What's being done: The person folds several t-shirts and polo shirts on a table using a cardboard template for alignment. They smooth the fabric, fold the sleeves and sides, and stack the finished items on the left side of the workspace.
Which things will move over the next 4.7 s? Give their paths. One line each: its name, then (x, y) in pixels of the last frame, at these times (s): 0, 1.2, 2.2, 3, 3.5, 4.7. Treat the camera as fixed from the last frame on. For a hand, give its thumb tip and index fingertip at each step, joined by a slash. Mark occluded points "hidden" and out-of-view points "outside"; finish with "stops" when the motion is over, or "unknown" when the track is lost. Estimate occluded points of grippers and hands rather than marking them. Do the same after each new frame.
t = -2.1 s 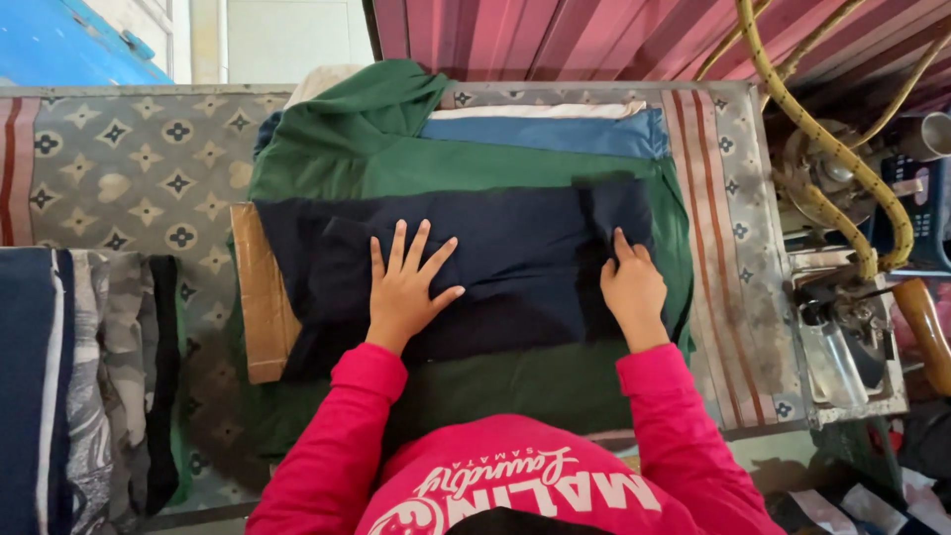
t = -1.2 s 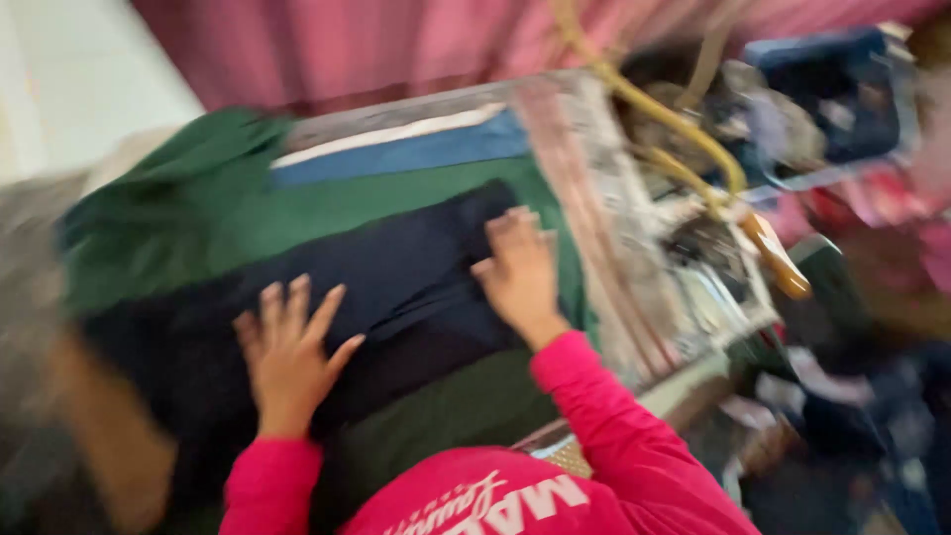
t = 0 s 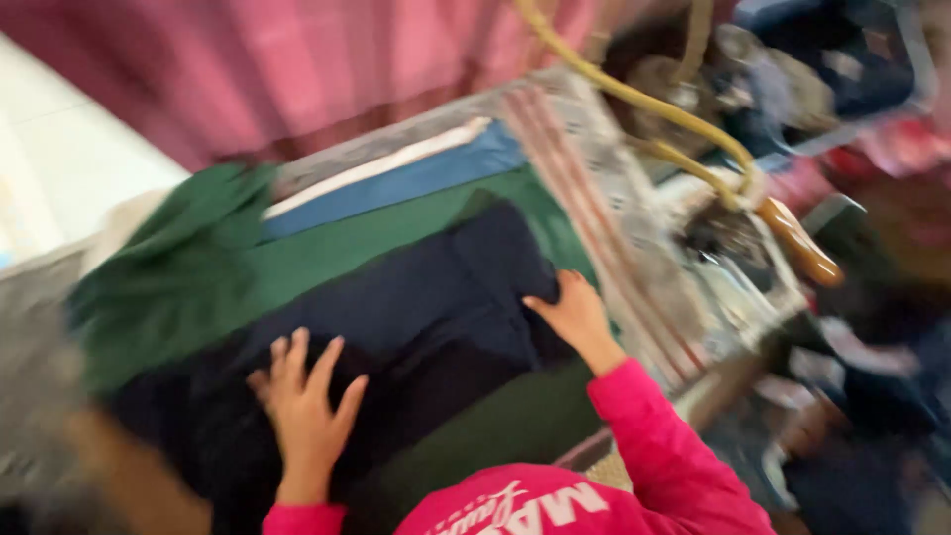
navy polo shirt: (364, 372) (283, 399) (278, 422) (418, 347) (402, 348) outside
cardboard folding template: (131, 476) (42, 482) outside (412, 259) (403, 254) outside
left hand: (360, 380)/(333, 343) (177, 430)/(145, 419) (144, 397)/(146, 368) (330, 301)/(312, 316) (351, 401)/(324, 415) outside
right hand: (522, 302)/(553, 284) (305, 429)/(270, 399) (322, 522)/(277, 518) (440, 266)/(452, 256) (413, 277)/(420, 256) outside

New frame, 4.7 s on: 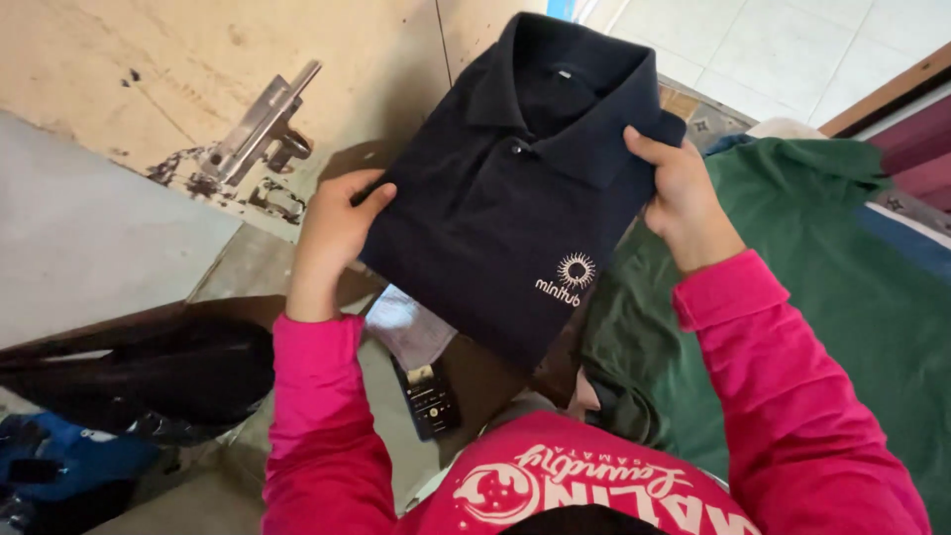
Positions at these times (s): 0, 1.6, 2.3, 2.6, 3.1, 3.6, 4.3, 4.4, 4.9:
navy polo shirt: (508, 193) (525, 210) stops
cardboard folding template: (678, 107) (702, 132) (821, 209) (874, 243) (784, 326) (766, 302) (776, 296) stops
green long-sleeve shirt: (802, 282) (802, 282) (802, 282) (802, 282) (802, 282) (901, 391) (836, 372) (847, 372) (852, 388)
left hand: (393, 190)/(389, 178) (473, 296)/(419, 225) (603, 387)/(623, 349) (619, 397)/(604, 358) (596, 391)/(583, 388) (634, 419)/(608, 408) (605, 399)/(594, 391) (614, 401)/(598, 393) (570, 407)/(563, 407)
right hand: (627, 136)/(620, 125) (702, 107)/(681, 108) unknown

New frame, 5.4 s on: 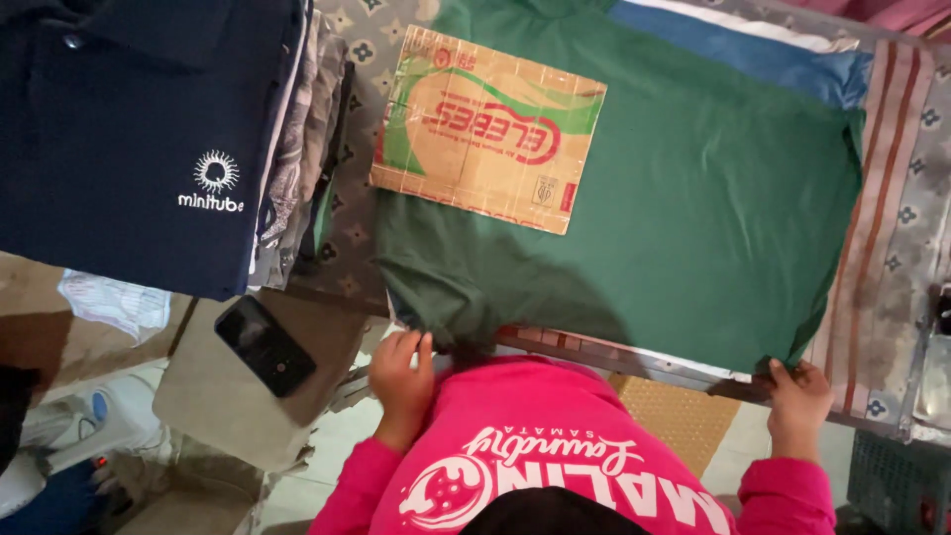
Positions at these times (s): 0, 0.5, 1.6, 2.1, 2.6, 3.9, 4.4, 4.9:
green long-sleeve shirt: (617, 193) (626, 188) (671, 100) (655, 55) (657, 44) (646, 130) (637, 134) (640, 136)
left hand: (430, 335)/(420, 335) (443, 363)/(441, 352) (468, 145)/(433, 113) (483, 154)/(442, 106) (487, 157)/(451, 95) (457, 135)/(444, 108) (462, 150)/(433, 104) (458, 137)/(426, 98)
right hand: (776, 358)/(786, 350) (792, 374)/(810, 361) (857, 215)/(860, 225) (686, 143)/(698, 119) (552, 113)/(568, 75) (850, 286)/(835, 284) (847, 280)/(864, 283) (528, 239)/(553, 224)

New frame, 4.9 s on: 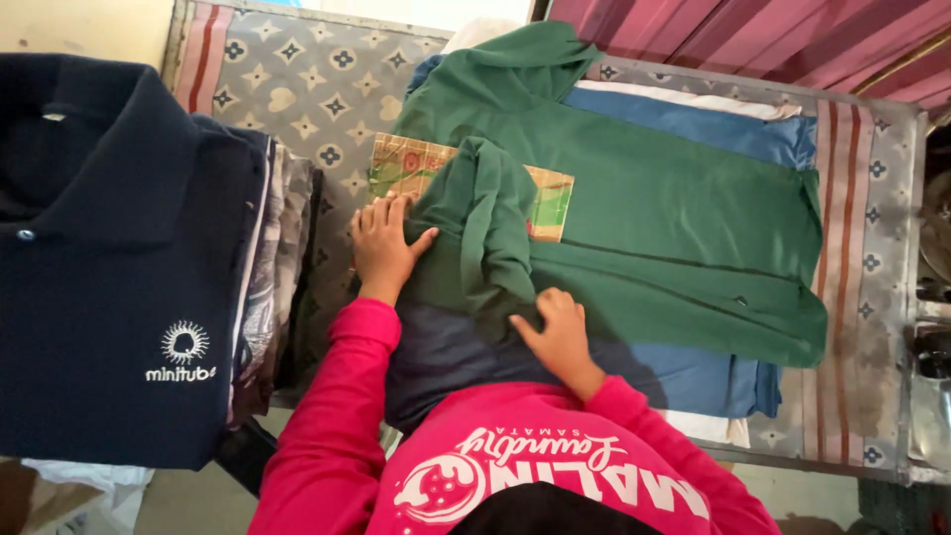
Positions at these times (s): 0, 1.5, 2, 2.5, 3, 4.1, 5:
green long-sleeve shirt: (609, 223) (602, 205) (596, 212) (594, 197) (567, 211) (555, 246) (558, 240)
left hand: (436, 230)/(401, 197) (449, 198)/(462, 189) (446, 225)/(413, 175) (411, 142)/(405, 121) (440, 70)/(425, 66) (427, 274)/(417, 188) (430, 270)/(409, 194)
right hand: (517, 320)/(539, 301) (623, 226)/(627, 189) (551, 283)/(547, 243) (653, 203)/(645, 182) (733, 173)/(738, 159) (782, 227)/(792, 234) (701, 168)/(708, 165)

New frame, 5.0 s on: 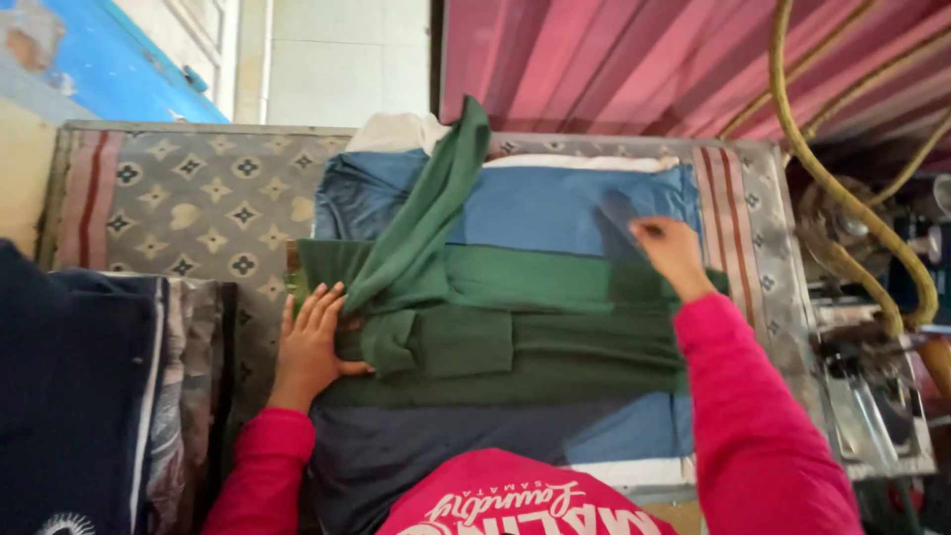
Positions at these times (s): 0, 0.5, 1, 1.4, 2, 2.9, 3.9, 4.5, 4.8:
green long-sleeve shirt: (498, 320) (494, 322) (509, 311) (523, 313) (522, 318) (496, 322) (457, 321) (459, 315) (403, 317)
left hand: (369, 367)/(340, 294) (367, 362)/(338, 285) (369, 351)/(341, 298) (371, 357)/(340, 312) (366, 357)/(335, 298) (351, 357)/(348, 299) (617, 361)/(612, 313) (601, 345)/(567, 299) (400, 303)/(412, 282)
right hand: (623, 235)/(630, 229) (484, 141)/(486, 148) (622, 285)/(597, 267) (630, 322)/(605, 295) (416, 373)/(399, 330) (685, 296)/(724, 301) (659, 346)/(666, 328) (585, 355)/(601, 330) (486, 365)/(484, 321)

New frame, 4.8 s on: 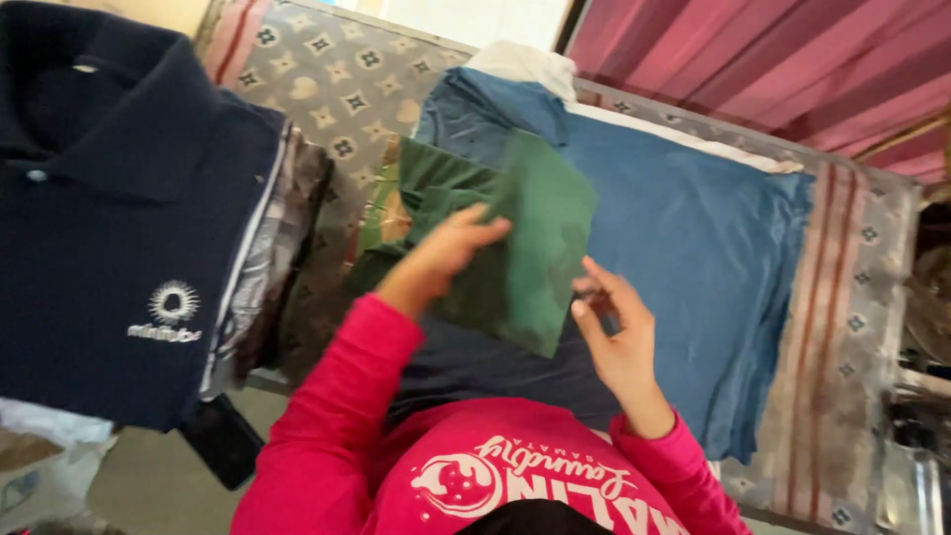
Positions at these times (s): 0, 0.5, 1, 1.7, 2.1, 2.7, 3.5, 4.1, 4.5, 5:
cardboard folding template: (385, 205) (393, 161) (478, 180) (677, 224) (629, 232) hidden hidden hidden hidden (116, 7)
green long-sleeve shirt: (498, 245) (477, 232) (505, 248) (610, 289) (571, 316) (461, 242) (45, 217) (61, 216) (72, 217) (46, 192)
left hand: (506, 227)/(517, 216) (415, 208)/(421, 203) (480, 167)/(471, 138) (540, 180)/(532, 196) (534, 269)/(509, 235) (327, 328)/(305, 331) outside (74, 211)/(13, 133) (108, 208)/(76, 135) (103, 199)/(62, 116)
right hand: (571, 309)/(582, 266) (484, 276)/(494, 232) (419, 286)/(418, 258) (685, 333)/(709, 303) (646, 297)/(643, 294) (558, 205)/(566, 168) (133, 107)/(128, 84) (169, 119)/(175, 104) (176, 52)/(164, 66) (184, 25)/(197, 31)

